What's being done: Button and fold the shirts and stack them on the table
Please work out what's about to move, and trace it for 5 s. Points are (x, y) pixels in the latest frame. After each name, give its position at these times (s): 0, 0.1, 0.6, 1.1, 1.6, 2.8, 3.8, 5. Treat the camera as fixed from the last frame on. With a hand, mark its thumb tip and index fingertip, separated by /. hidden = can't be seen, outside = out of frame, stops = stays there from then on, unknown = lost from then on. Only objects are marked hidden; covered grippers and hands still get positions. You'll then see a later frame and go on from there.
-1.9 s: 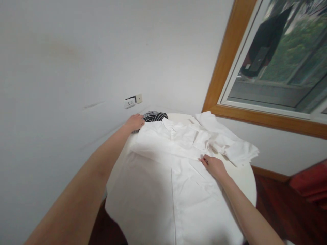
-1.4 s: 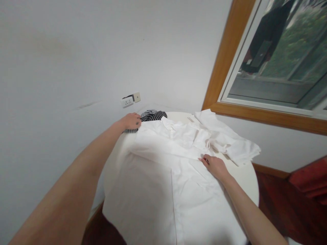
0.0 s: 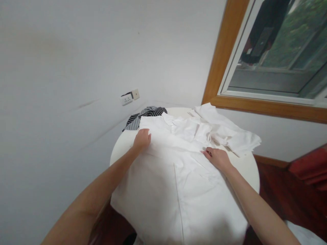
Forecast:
left hand: (150, 134)/(150, 129) (151, 136)/(150, 131) (152, 138)/(150, 131) (149, 141)/(154, 136) (154, 141)/(154, 135) (154, 141)/(155, 135) (153, 141)/(154, 135) (140, 162)/(137, 167)
right hand: (203, 152)/(208, 155) (204, 152)/(210, 157) (212, 151)/(215, 157) (187, 150)/(188, 150) (156, 148)/(159, 140) (197, 146)/(197, 140) (179, 136)/(179, 135) (207, 141)/(205, 129)

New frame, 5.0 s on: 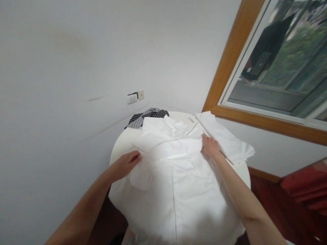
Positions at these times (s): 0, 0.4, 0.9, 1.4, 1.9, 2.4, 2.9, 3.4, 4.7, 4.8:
left hand: (141, 158)/(138, 163) (138, 156)/(137, 158) (140, 162)/(142, 158) (139, 164)/(140, 160) (140, 163)/(141, 158) (139, 165)/(141, 159) (139, 167)/(142, 163) (137, 164)/(140, 161) (162, 168)/(167, 158) (162, 169)/(167, 158)
right hand: (205, 147)/(204, 135) (210, 142)/(209, 140) (210, 140)/(209, 140) (209, 141)/(207, 139) (196, 142)/(194, 139) (195, 137)/(194, 134) (196, 125)/(196, 127) (187, 130)/(187, 129) (194, 135)/(195, 131) (193, 136)/(195, 131)

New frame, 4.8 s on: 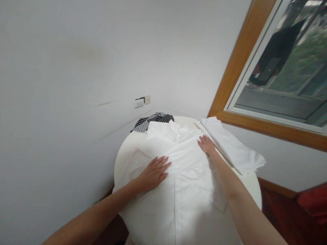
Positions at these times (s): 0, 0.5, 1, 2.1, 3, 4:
white button-up shirt: (176, 181) (175, 178) (175, 178) (179, 192) (179, 193) (180, 190)
left hand: (166, 175)/(171, 164) (164, 133)/(166, 132) (160, 123)/(159, 123) (140, 155)/(154, 152) (173, 156)/(177, 149) (148, 135)/(147, 133)
right hand: (199, 141)/(201, 137) (201, 133)/(202, 131) (202, 131)/(202, 130) (216, 162)/(204, 155) (175, 158)/(173, 149) (210, 141)/(209, 141)

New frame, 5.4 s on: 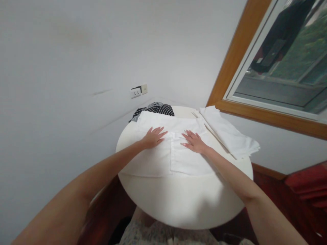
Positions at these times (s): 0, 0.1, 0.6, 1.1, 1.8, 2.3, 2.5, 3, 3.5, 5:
white button-up shirt: (175, 144) (174, 145) (174, 146) (173, 144) (172, 130) (172, 129) (171, 129) (171, 128) (172, 128) (169, 129)
left hand: (164, 140)/(167, 133) (166, 148)/(169, 139) (169, 180)/(172, 172) (157, 170)/(164, 170) (139, 128)/(141, 126) (152, 120)/(150, 120) (150, 120)/(149, 120) (152, 115)/(154, 113) (169, 134)/(169, 128) (166, 133)/(162, 129)
right hand: (184, 145)/(183, 135) (185, 154)/(182, 141) (183, 177)/(179, 173) (188, 174)/(180, 167) (206, 135)/(206, 136) (190, 124)/(193, 124) (190, 124)/(192, 124) (191, 121)/(193, 120) (176, 135)/(177, 128) (197, 124)/(197, 124)

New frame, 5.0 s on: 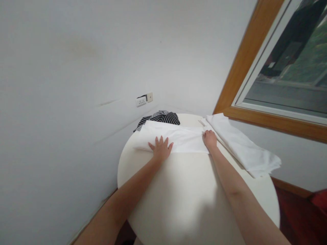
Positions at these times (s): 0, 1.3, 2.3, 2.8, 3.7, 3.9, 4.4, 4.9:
white button-up shirt: (175, 138) (176, 139) (202, 163) (252, 134) (233, 139) (234, 139) (236, 140) (236, 138)
left hand: (172, 144)/(168, 138) (144, 137)/(137, 139) (164, 148)/(169, 143) (213, 94)/(212, 84) (177, 138)/(179, 132) stops
right hand: (205, 133)/(206, 133) (211, 140)/(215, 143) (254, 156)/(251, 156) (289, 146)/(288, 145) (266, 148)/(271, 148) (263, 159)/(269, 158) (230, 158)/(229, 147) (246, 149)/(243, 149)

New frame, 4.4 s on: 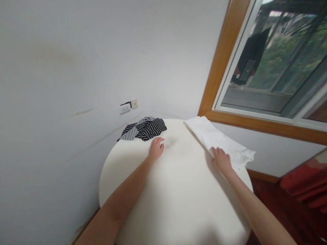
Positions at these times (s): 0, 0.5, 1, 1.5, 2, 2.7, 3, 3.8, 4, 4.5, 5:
black and white striped shirt: (144, 129) (144, 129) (144, 129) (144, 129) (145, 128) (162, 150) (163, 150) (164, 164) (165, 167) (162, 169) (160, 170)
left hand: (162, 144)/(165, 140) (162, 144)/(165, 140) (162, 144)/(166, 140) (156, 141)/(156, 133) (154, 138)/(155, 135) (175, 149)/(176, 142) (168, 145)/(166, 149) (173, 154)/(173, 147) (167, 147)/(168, 145) (168, 151)/(169, 150) (170, 160)/(170, 151)
right hand: (214, 157)/(213, 147) (226, 148)/(224, 148) (233, 156)/(227, 152) (191, 153)/(189, 148) (185, 152)/(183, 149) (190, 148)/(189, 147) (194, 145)/(194, 145) (198, 146)/(196, 143) (201, 146)/(198, 143) (196, 145)/(197, 138) (192, 150)/(188, 148)

